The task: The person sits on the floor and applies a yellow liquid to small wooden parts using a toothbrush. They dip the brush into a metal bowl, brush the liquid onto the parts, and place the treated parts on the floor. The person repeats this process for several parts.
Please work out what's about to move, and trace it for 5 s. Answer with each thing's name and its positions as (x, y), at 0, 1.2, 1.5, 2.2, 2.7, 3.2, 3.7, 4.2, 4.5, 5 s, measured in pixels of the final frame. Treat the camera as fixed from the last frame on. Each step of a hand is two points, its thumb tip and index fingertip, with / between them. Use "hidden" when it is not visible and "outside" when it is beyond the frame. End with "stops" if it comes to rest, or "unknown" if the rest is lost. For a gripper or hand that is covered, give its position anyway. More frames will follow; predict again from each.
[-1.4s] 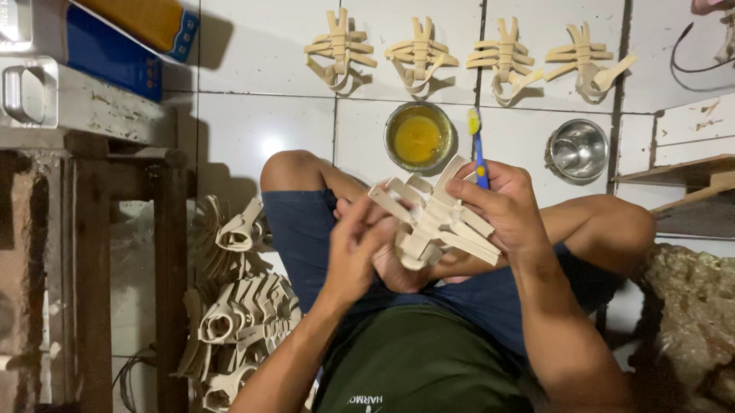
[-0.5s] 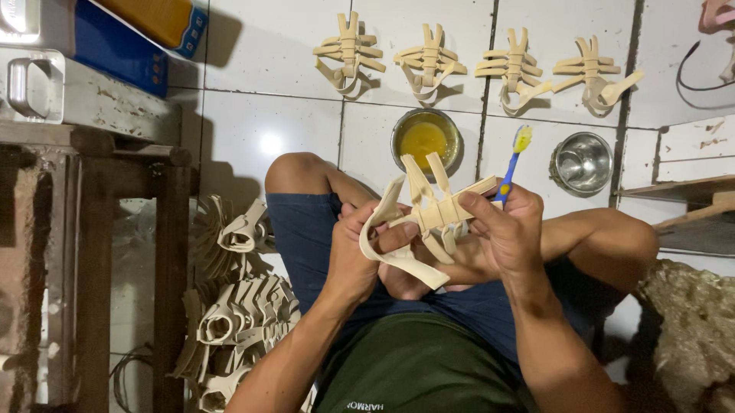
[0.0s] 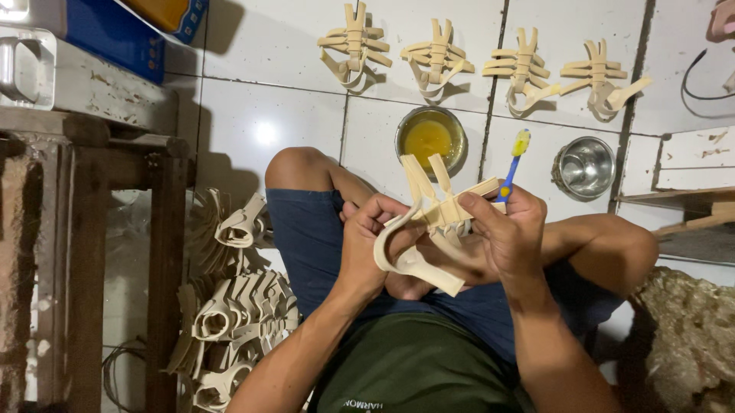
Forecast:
blue and yellow toothbrush: (511, 174) (457, 179) (445, 200) (457, 187) (447, 146) (541, 187) (478, 205) (552, 182) (496, 202) (486, 213)
beige strappy sandal upper: (431, 224) (413, 260) (417, 269) (399, 262) (362, 227) (421, 245) (419, 262) (420, 232) (437, 254) (444, 281)
left hand: (421, 226)/(412, 216) (406, 217)/(420, 209) (428, 224)/(424, 225) (391, 207)/(402, 208) (328, 201)/(339, 184) (408, 192)/(419, 182) (416, 206)/(426, 189) (416, 248)/(422, 219) (434, 284)/(446, 246) (448, 291)/(472, 272)
right hand: (464, 199)/(467, 191) (423, 201)/(428, 197) (417, 231)/(426, 213) (468, 202)/(464, 177) (453, 151)/(451, 152) (564, 207)/(549, 191) (494, 221)/(489, 199) (547, 200)/(537, 173) (468, 230)/(472, 220) (469, 238)/(469, 234)

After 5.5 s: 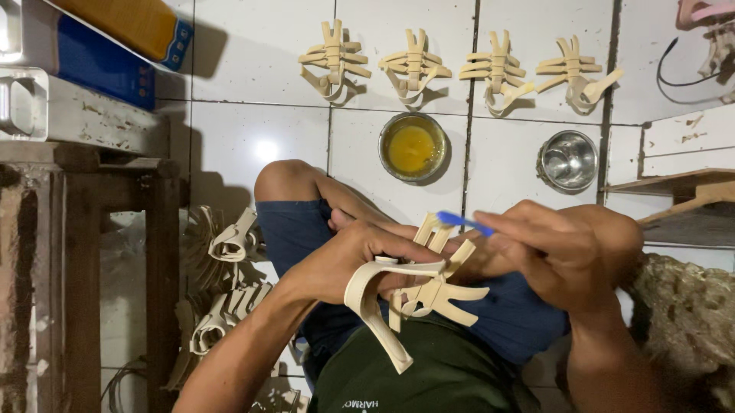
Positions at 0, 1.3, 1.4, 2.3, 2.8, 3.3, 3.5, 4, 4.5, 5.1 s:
blue and yellow toothbrush: (473, 226) (486, 229) (482, 226) (472, 211) (470, 210) (479, 219) (469, 213) (477, 208) (473, 216) (429, 152)
beige strappy sandal upper: (416, 285) (397, 261) (400, 263) (408, 269) (393, 256) (386, 251) (388, 254) (365, 228) (370, 231) (305, 223)
left hand: (413, 289)/(441, 259) (403, 274)/(421, 237) (404, 280)/(423, 238) (409, 261)/(427, 253) (406, 258)/(416, 218) (395, 250)/(410, 217) (396, 254)/(412, 219) (365, 217)/(380, 201) (368, 220)/(385, 197) (316, 216)/(326, 207)
right hand: (500, 238)/(486, 215) (514, 232)/(502, 226) (506, 227)/(494, 221) (452, 239)/(453, 226) (486, 226)/(474, 205) (493, 233)/(482, 210) (486, 226)/(474, 205) (495, 224)/(483, 203) (491, 227)/(477, 206) (441, 159)/(439, 152)

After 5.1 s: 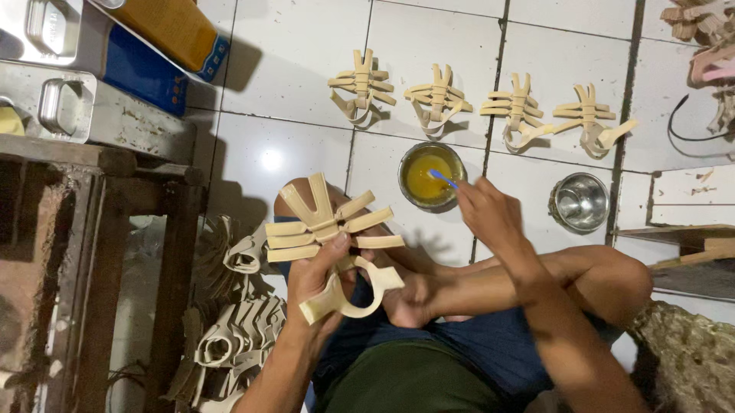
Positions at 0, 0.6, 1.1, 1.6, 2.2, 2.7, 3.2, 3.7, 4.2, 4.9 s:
blue and yellow toothbrush: (449, 182) (489, 221) (508, 236) (547, 223) (465, 251) (467, 235) (490, 225) (481, 221) (457, 200) (480, 193)
beige strappy sandal upper: (331, 243) (394, 235) (378, 226) (382, 229) (350, 236) (347, 227) (252, 76) (262, 80) (272, 81) (272, 81)
left hand: (342, 238)/(351, 229) (411, 229)/(416, 193) (387, 218)/(411, 205) (389, 217)/(429, 226) (404, 242)/(391, 225) (397, 237)/(388, 226) (216, 69)/(259, 68) (253, 95)/(269, 104) (260, 89)/(280, 94) (258, 247)/(242, 222)
right hand: (461, 190)/(459, 183) (503, 246)/(497, 224) (521, 257)/(516, 237) (552, 246)/(547, 224) (479, 269)/(473, 250) (484, 255)/(477, 237) (497, 232)/(493, 227) (487, 224)/(487, 216) (345, 233)/(344, 224) (324, 245)/(321, 232)

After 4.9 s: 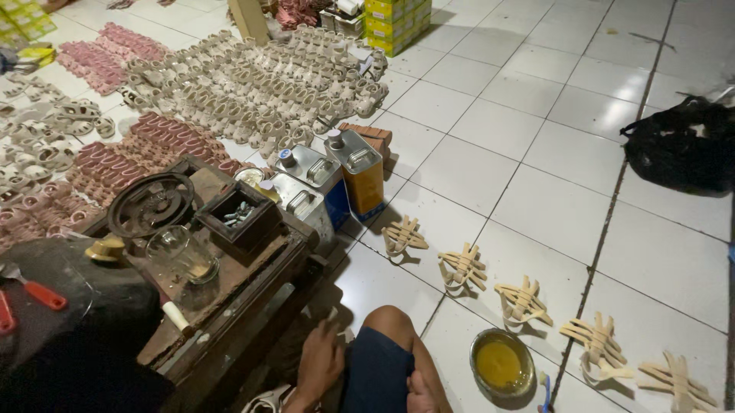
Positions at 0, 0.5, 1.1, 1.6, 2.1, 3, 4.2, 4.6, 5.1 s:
blue and yellow toothbrush: (547, 394) (558, 386) (481, 380) (500, 391) (556, 400) (532, 407) outside outside outside
beige strappy sandal upper: hidden (329, 325) (445, 402) (480, 399) (506, 401) (483, 410) (494, 407) (498, 404) outside
left hand: (340, 342)/(340, 316) (319, 325)/(316, 307) (422, 361)/(421, 337) (469, 360)/(473, 362) (484, 357)/(491, 349) (474, 390)/(478, 372) (471, 396)/(476, 374) (464, 393)/(467, 362) outside
right hand: (389, 369)/(390, 359) (394, 369)/(394, 358) (463, 391)/(458, 383) (479, 383)/(488, 371) (510, 405)/(530, 374) (491, 411)/(516, 380) outside outside outside/(512, 406)

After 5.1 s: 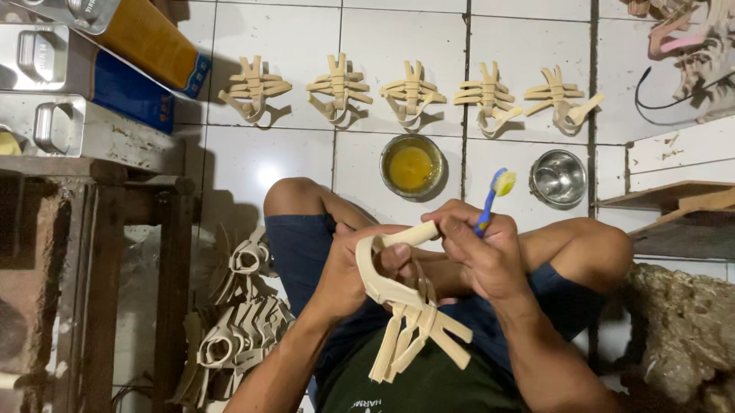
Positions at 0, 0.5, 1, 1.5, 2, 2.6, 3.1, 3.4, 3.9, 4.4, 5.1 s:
blue and yellow toothbrush: (489, 204) (473, 197) (504, 212) (507, 207) (494, 198) (481, 198) (480, 200) (498, 179) (481, 205) (497, 198) (459, 216)
beige strappy sandal upper: (409, 298) (409, 265) (408, 263) (427, 250) (427, 244) (414, 248) (417, 247) (430, 228) (418, 259) (416, 289) (402, 285)
left hand: (403, 247)/(417, 235) (403, 269)/(404, 243) (395, 267)/(395, 254) (386, 250)/(399, 218) (414, 253)/(415, 229) (395, 243)/(399, 239) (408, 241)/(416, 239) (378, 263)/(385, 247) (393, 248)/(398, 240) (403, 241)/(414, 233) (387, 219)/(390, 225)
right hand: (448, 220)/(427, 218) (455, 209)/(431, 214) (468, 217)/(460, 205) (455, 225)/(456, 225) (451, 217)/(447, 216) (437, 217)/(435, 219) (436, 220)/(435, 221) (454, 202)/(452, 208) (459, 223)/(447, 217) (459, 215)/(441, 209) (463, 231)/(440, 204)

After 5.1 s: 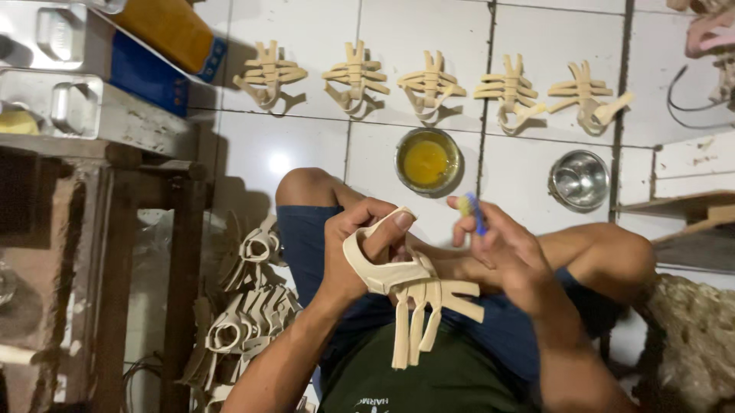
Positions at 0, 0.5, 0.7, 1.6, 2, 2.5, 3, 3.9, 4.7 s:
blue and yellow toothbrush: (477, 217) (454, 221) (459, 180) (516, 193) (475, 207) (504, 182) (476, 219) (476, 239) (489, 236)
beige strappy sandal upper: (413, 285) (407, 287) (385, 257) (409, 253) (413, 266) (405, 258) (427, 267) (423, 299) (415, 278)
left hand: (401, 216)/(404, 223) (400, 223)/(409, 228) (367, 216)/(371, 205) (394, 203)/(404, 196) (412, 210)/(422, 196) (404, 224)/(407, 206) (420, 297)/(439, 260) (419, 311)/(443, 288) (411, 301)/(437, 259)
right hand: (479, 232)/(457, 203) (468, 236)/(462, 210) (467, 188)/(461, 172) (535, 214)/(524, 189) (487, 215)/(482, 194) (513, 202)/(508, 183) (460, 249)/(459, 240) (494, 247)/(479, 234) (510, 249)/(495, 235)

